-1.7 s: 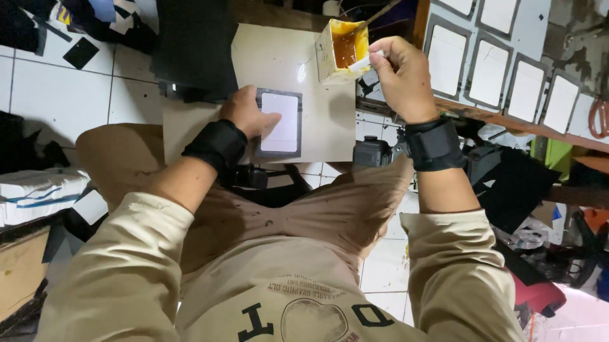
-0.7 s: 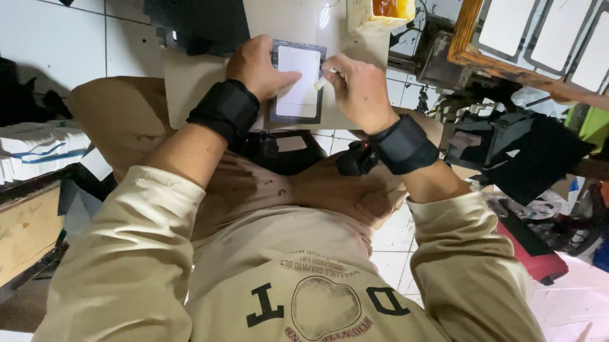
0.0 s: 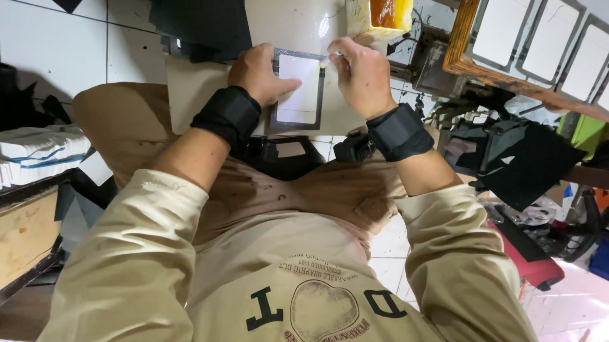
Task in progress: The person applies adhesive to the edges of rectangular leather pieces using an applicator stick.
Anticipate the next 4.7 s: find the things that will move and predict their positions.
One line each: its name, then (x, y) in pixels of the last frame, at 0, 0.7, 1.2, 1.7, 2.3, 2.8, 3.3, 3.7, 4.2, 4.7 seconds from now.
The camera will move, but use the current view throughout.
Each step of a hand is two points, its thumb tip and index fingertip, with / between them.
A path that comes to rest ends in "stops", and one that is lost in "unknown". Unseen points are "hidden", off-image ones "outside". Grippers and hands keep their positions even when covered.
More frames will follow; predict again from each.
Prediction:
small white applicator stick: (329, 60) (321, 120) (326, 60) (326, 61) (325, 65) (319, 120) (323, 117) (323, 105) (323, 74) (322, 69)
right hand: (332, 56)/(332, 51) (327, 124)/(321, 118) (327, 59)/(326, 53) (327, 60)/(326, 56) (330, 61)/(326, 57) (322, 114)/(320, 107) (328, 123)/(322, 117) (330, 112)/(322, 107) (326, 71)/(321, 65) (323, 71)/(319, 66)

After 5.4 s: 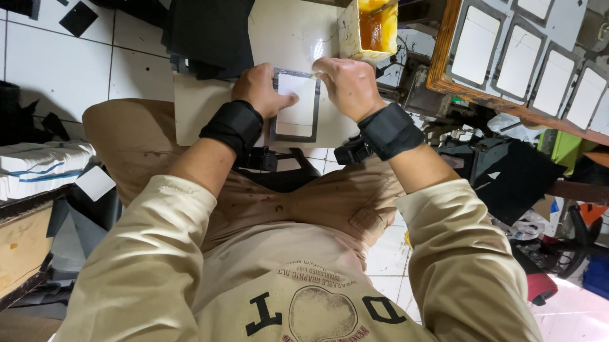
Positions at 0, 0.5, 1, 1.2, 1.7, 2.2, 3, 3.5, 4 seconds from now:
dark rectangular leather piece with white card: (295, 105) (294, 104) (291, 100) (286, 88) (291, 91) (291, 101) stops
small white applicator stick: (319, 75) (318, 114) (338, 119) (404, 47) (385, 23) (388, 48) (330, 86) (328, 114) (326, 127)
left hand: (297, 98)/(273, 86) (296, 98)/(272, 84) (285, 86)/(267, 77) (279, 83)/(265, 70) (280, 88)/(275, 85) (285, 96)/(270, 83) (290, 104)/(264, 83) stops
right hand: (323, 74)/(319, 70) (318, 118)/(316, 112) (346, 122)/(339, 114) (407, 47)/(409, 40) (390, 15)/(390, 11) (393, 35)/(392, 35) (333, 83)/(331, 79) (332, 113)/(332, 107) (334, 130)/(328, 123)

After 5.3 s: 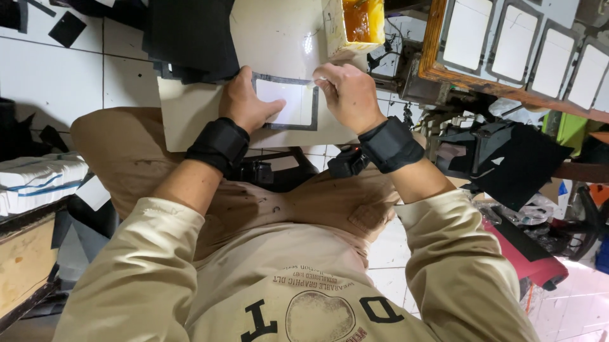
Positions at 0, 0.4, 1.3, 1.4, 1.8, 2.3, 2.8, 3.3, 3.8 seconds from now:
small white applicator stick: (317, 81) (321, 115) (373, 23) (377, 26) (330, 99) (319, 88) (314, 127) (314, 101) (312, 104)
right hand: (319, 83)/(317, 80) (329, 114)/(322, 108) (383, 10)/(383, 8) (389, 11)/(388, 9) (334, 92)/(332, 87) (327, 84)/(321, 80) (317, 127)/(315, 122) (318, 105)/(312, 96) (322, 105)/(314, 98)

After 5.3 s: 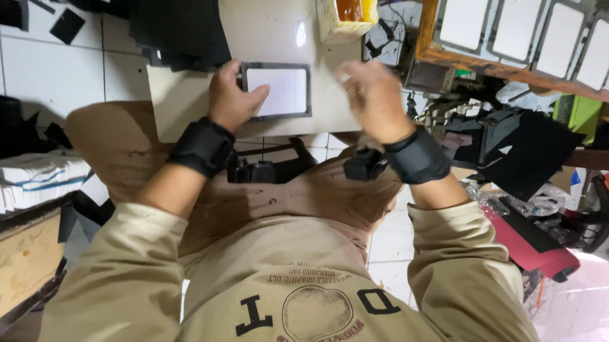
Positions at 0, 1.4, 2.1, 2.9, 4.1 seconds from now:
dark rectangular leather piece with white card: (276, 91) (277, 89) (281, 98) (285, 99) (285, 102)
small white applicator stick: (344, 78) (372, 21) (313, 60) (304, 120) (305, 96)
left hand: (268, 86)/(253, 78) (273, 96)/(265, 84) (279, 102)/(260, 84) (283, 104)/(260, 89) (283, 106)/(264, 88)
right hand: (345, 83)/(339, 76) (382, 7)/(376, 2) (314, 64)/(311, 57) (308, 114)/(306, 108) (309, 97)/(305, 92)

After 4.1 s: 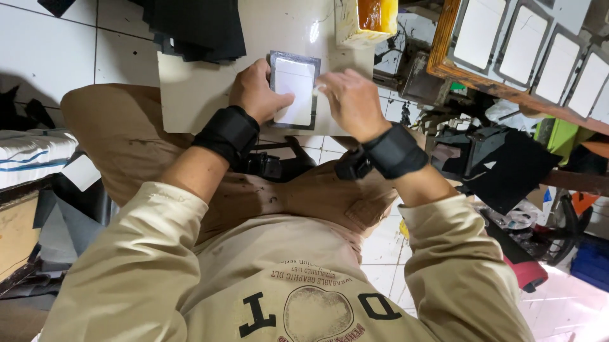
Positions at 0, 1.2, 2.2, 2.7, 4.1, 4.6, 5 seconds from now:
small white applicator stick: (318, 87) (312, 124) (374, 7) (388, 15) (314, 115) (311, 125) (309, 120)
right hand: (322, 89)/(318, 84) (316, 127)/(313, 121) outside (397, 4)/(394, 6) (317, 116)/(315, 112) (322, 131)/(312, 123) (319, 129)/(310, 121)

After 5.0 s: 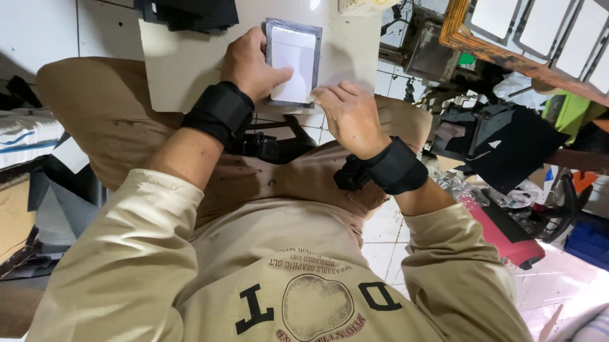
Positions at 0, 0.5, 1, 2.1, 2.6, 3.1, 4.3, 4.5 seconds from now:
dark rectangular leather piece with white card: (291, 64) (294, 65) (293, 67) (290, 65) (294, 58) (401, 44) outside outside
small white applicator stick: (313, 97) (318, 91) (323, 35) (311, 102) (318, 99) (503, 76) (473, 162) (473, 161)
left hand: (289, 69)/(267, 49) (291, 71)/(268, 52) (293, 70)/(273, 48) (288, 71)/(266, 51) (290, 63)/(268, 39) (358, 51)/(351, 17) outside outside
right hand: (323, 106)/(314, 98) (329, 101)/(317, 91) (327, 37)/(321, 28) (318, 104)/(313, 99) (330, 104)/(320, 94) (513, 86)/(520, 74) (480, 171)/(479, 167) (478, 171)/(477, 167)

